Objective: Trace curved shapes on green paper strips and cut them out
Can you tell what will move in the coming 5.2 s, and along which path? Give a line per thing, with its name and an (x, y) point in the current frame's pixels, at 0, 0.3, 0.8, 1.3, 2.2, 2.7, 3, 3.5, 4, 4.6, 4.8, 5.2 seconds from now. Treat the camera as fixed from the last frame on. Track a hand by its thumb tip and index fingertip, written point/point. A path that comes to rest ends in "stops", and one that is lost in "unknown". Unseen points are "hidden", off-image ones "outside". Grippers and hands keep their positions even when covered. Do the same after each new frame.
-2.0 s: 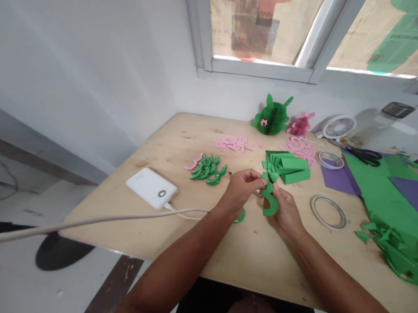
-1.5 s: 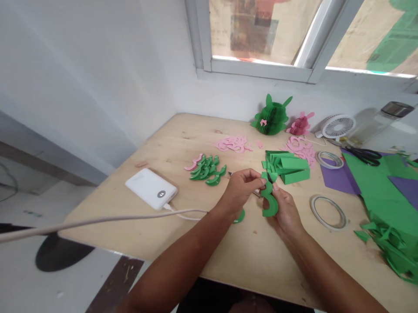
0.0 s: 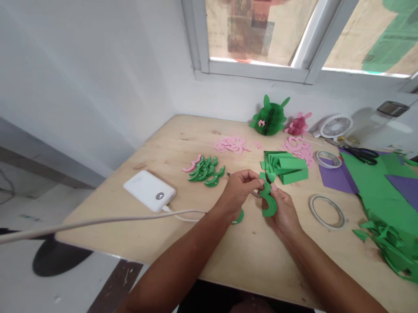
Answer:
green curved paper cutout: (268, 197) (268, 197) (268, 197) (267, 198) (263, 196) (262, 196) (261, 195) (258, 195) stops
blue and black thread snips: (268, 179) (268, 179) (268, 179) (267, 182) (270, 197) (270, 197) stops
right hand: (271, 182)/(261, 193) (271, 182)/(260, 193) (270, 182)/(261, 194) (270, 183)/(262, 195) (269, 183)/(269, 204) (270, 183)/(269, 203) (266, 184)/(268, 201) (265, 184)/(267, 203) (266, 184)/(269, 204) (270, 182)/(269, 205) (269, 183)/(268, 204) (268, 183)/(265, 202)

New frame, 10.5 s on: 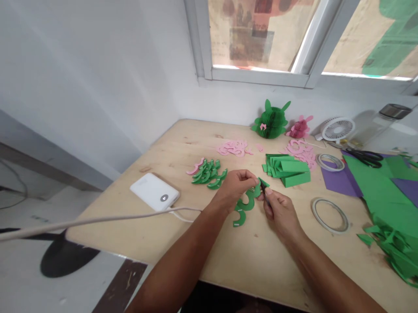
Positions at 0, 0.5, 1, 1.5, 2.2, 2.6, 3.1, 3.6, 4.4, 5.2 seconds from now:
green curved paper cutout: (250, 197) (249, 197) (249, 197) (253, 195) (262, 197) (262, 193) (257, 189) (256, 200) (242, 202) (230, 202)
blue and black thread snips: (265, 196) (265, 195) (265, 195) (270, 194) (278, 187) (284, 184) (284, 184) (285, 187) (315, 185) (344, 241)
small green paper scrap: hidden hidden hidden hidden hidden (268, 194) (268, 194) (268, 194) (268, 194) (288, 205)
left hand: (260, 182)/(257, 185) (260, 184)/(257, 187) (260, 184)/(258, 187) (263, 180)/(258, 184) (268, 184)/(263, 185) (264, 190)/(261, 183) (258, 187)/(254, 178) (257, 197)/(255, 188) (240, 222)/(247, 214) (292, 223)/(287, 202)
right hand: (266, 187)/(259, 201) (265, 188)/(259, 202) (265, 187)/(259, 202) (273, 184)/(263, 196) (264, 189)/(268, 196) (276, 182)/(273, 191) (281, 180)/(273, 186) (281, 181)/(274, 185) (316, 175)/(304, 180) (337, 244)/(332, 233)

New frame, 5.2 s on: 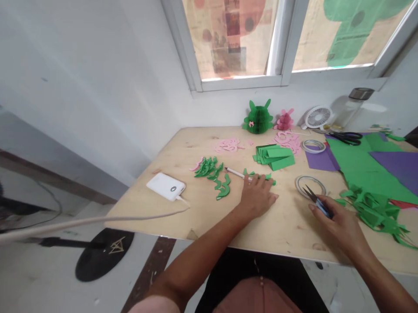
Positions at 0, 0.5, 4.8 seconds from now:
blue and black thread snips: (317, 203) (344, 213) (353, 207)
small green paper scrap: (273, 183) (278, 193) (301, 205)
right hand: (310, 205)/(311, 200) (336, 216)/(338, 209) (321, 219)/(320, 210)

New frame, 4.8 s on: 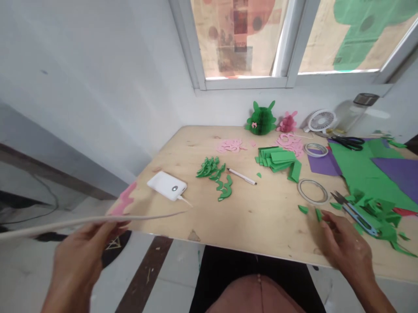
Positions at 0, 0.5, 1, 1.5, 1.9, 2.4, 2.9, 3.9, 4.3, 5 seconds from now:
pink curved paper template: hidden (233, 235) (250, 203) (249, 203) (249, 203) (250, 204) (255, 204) (245, 205) (248, 206) (257, 210)
folded green paper strip: (295, 170) (295, 170) (295, 170) (295, 170) (293, 170) (288, 190) (289, 202) (271, 209) (271, 209) (270, 215)
right hand: (324, 224)/(322, 215) (324, 223)/(322, 213) (316, 225)/(315, 216) (303, 185)/(300, 180) (290, 177)/(290, 178) (297, 193)/(298, 200) (300, 207)/(298, 211) (273, 230)/(267, 220) (272, 231)/(267, 221) (273, 208)/(264, 204)

